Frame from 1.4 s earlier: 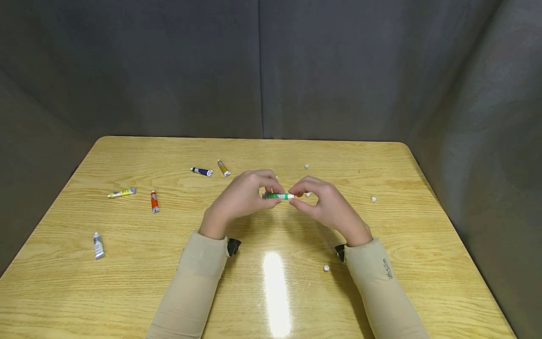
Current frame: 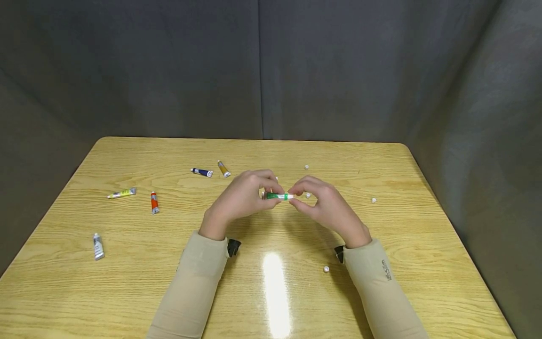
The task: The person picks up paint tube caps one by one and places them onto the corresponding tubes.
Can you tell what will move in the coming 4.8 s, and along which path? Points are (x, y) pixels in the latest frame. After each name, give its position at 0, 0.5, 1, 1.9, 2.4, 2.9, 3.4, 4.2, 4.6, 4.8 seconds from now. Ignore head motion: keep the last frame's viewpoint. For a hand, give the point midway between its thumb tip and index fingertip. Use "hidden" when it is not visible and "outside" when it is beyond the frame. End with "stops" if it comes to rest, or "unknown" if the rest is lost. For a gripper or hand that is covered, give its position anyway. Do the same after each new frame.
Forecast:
green paint tube: (277, 196) (277, 195) (277, 195) (279, 195) (275, 190) (270, 180) (267, 176) (265, 182) stops
small white cap: (291, 197) (292, 196) (291, 195) (294, 196) (289, 190) (285, 179) (281, 176) (275, 183) stops
left hand: (282, 198) (283, 197) (283, 197) (285, 196) (282, 191) (278, 182) (275, 178) (270, 183) stops
right hand: (290, 198) (291, 197) (290, 197) (292, 197) (297, 192) (306, 189) (309, 190) (307, 197) stops

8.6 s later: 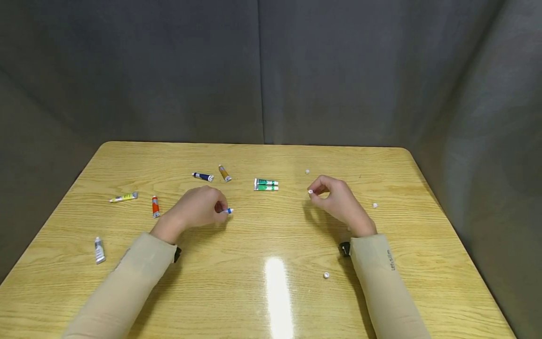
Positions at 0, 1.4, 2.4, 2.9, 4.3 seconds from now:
blue paint tube: (223, 212) (272, 188) (277, 188) stops
small white cap: (310, 191) (302, 188) (295, 189) stops
left hand: (229, 213) (279, 189) (282, 190) stops
right hand: (309, 193) (300, 188) (294, 191) stops

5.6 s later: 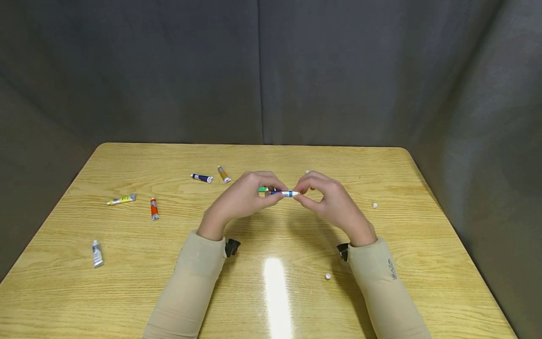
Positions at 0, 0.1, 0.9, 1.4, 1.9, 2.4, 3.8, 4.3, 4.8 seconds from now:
blue paint tube: (280, 193) (280, 193) (280, 192) (280, 192) (280, 192) (274, 191) (269, 193) stops
small white cap: (296, 194) (296, 194) (296, 193) (295, 192) (296, 192) (289, 192) (280, 193) stops
left hand: (286, 195) (286, 195) (286, 193) (287, 195) (288, 193) (281, 194) (274, 194) stops
right hand: (294, 195) (294, 195) (295, 195) (295, 195) (295, 195) (296, 195) (314, 219) (321, 241) (325, 263)

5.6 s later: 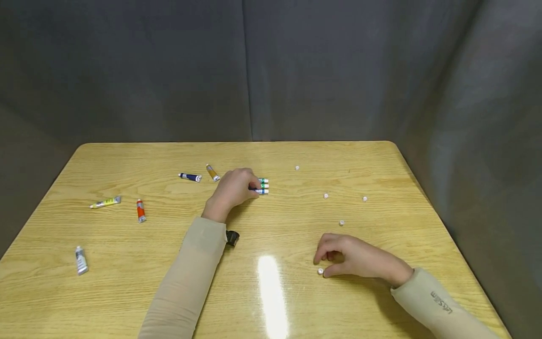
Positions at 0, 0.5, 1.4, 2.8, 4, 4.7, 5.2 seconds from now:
small white cap: (320, 271) (320, 271) (321, 272) (317, 242) (312, 236) (308, 223) (302, 207)
ochre paint tube: (213, 172) (213, 172) (213, 172) hidden (214, 168) (220, 172) (225, 171)
left hand: (262, 192) (262, 191) (261, 190) (227, 173) (223, 171) (224, 172) (231, 171)
right hand: (317, 265) (317, 267) (318, 271) (315, 241) (310, 235) (306, 223) (299, 208)

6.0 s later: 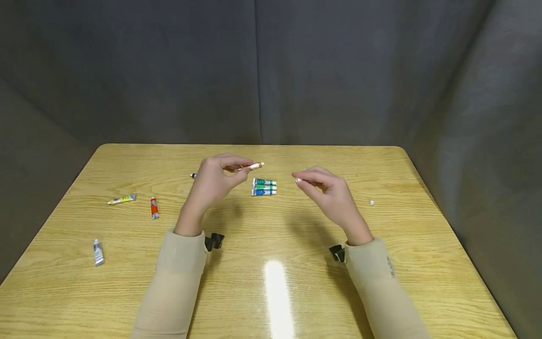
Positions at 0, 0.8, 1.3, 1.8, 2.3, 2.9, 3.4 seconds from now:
small white cap: (298, 180) (289, 180) stops
ochre paint tube: (250, 168) (269, 178) stops
left hand: (254, 169) (269, 178) (272, 180) stops
right hand: (295, 180) (288, 181) stops

